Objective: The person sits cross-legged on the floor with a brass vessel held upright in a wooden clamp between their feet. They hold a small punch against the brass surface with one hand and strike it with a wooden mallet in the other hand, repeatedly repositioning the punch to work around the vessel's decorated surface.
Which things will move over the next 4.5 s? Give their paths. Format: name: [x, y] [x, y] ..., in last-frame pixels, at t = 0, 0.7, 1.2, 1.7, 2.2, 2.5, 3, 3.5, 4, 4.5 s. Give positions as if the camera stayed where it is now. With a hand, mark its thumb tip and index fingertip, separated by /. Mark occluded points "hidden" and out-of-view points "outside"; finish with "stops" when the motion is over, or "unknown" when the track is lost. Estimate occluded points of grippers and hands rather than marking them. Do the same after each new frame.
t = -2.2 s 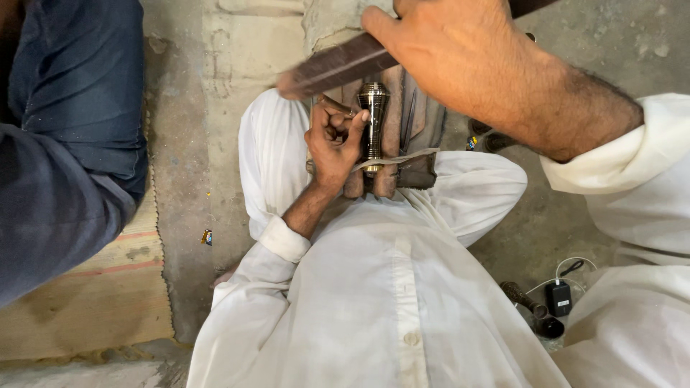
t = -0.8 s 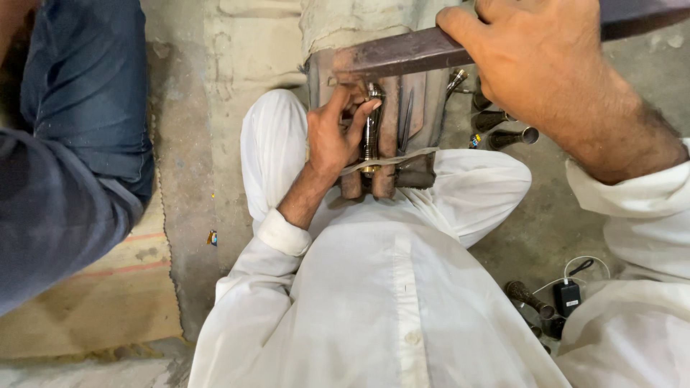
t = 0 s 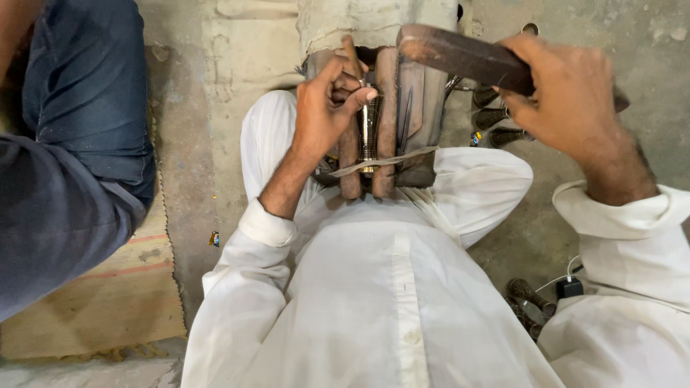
dark wooden mallet bar: [512, 71] [524, 79] [514, 104] [522, 102] [507, 92] [499, 54] [465, 29] [462, 45] [527, 68] [512, 86]
small wooden-handled punch: [354, 60] [400, 87] [411, 91] [411, 94] [389, 89] [377, 80] [344, 88] [335, 88] [392, 90] [387, 92]
left hand: [374, 91]/[360, 73] [392, 110]/[391, 89] [395, 113]/[397, 92] [395, 115]/[396, 93] [386, 108]/[383, 87] [380, 102]/[375, 83] [367, 104]/[348, 101] [355, 98]/[343, 93] [375, 113]/[394, 85] [380, 111]/[385, 91]
right hand: [504, 90]/[504, 55] [513, 96]/[510, 56] [504, 114]/[524, 89] [502, 122]/[520, 98] [503, 97]/[504, 67] [495, 73]/[483, 35] [437, 40]/[417, 17] [458, 66]/[436, 33] [525, 90]/[530, 65] [504, 98]/[499, 64]

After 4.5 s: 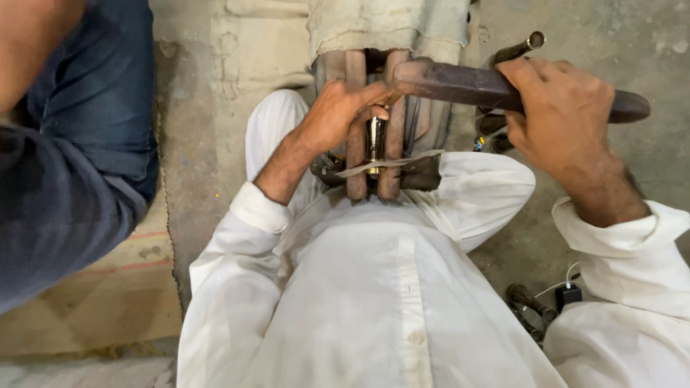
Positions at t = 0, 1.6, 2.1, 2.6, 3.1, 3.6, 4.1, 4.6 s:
dark wooden mallet bar: [517, 92] hidden [456, 58] [493, 108] [495, 129] [482, 140] [490, 144] [480, 103]
small wooden-handled punch: [392, 95] [336, 92] [326, 86] [395, 105] [383, 77] [425, 106] [419, 103] [362, 92]
left hand: [385, 113]/[390, 93] [364, 107]/[351, 99] [354, 106]/[345, 89] [383, 124]/[388, 103] [384, 106]/[378, 87] [400, 118]/[412, 99] [397, 118]/[407, 98] [378, 111]/[364, 102]

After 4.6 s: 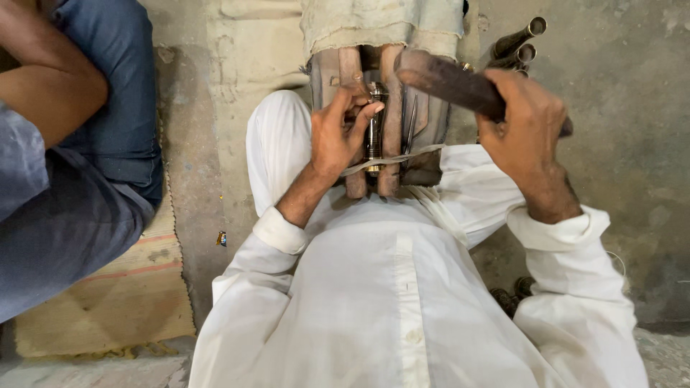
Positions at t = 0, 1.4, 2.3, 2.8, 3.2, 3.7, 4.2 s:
dark wooden mallet bar: [482, 95] [516, 100] [499, 132] [459, 152] [447, 154] [442, 155] [442, 158]
small wooden-handled punch: [361, 88] [414, 88] [379, 54] [342, 67] [392, 54] [409, 49] [358, 41]
left hand: [378, 107]/[364, 98] [402, 109]/[405, 85] [382, 90]/[380, 65] [358, 99]/[351, 76] [394, 85]/[387, 61] [420, 73]/[411, 46] [376, 68]/[372, 44]
right hand: [482, 102]/[488, 78] [514, 112]/[520, 81] [476, 148]/[493, 131] [443, 163]/[440, 147] [434, 166]/[429, 151] [425, 163]/[426, 153] [427, 166]/[425, 154]

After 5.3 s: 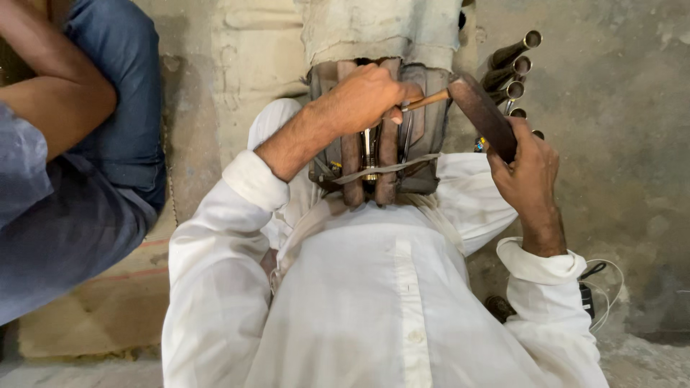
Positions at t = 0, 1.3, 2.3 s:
dark wooden mallet bar: [492, 127] [512, 90] [471, 34]
small wooden-handled punch: [425, 101] [406, 89] [357, 89]
left hand: [403, 117]/[412, 97] [398, 110]/[396, 89] [373, 103]/[356, 102]
right hand: [490, 144]/[506, 120] [508, 113]/[519, 79] [467, 47]/[448, 29]

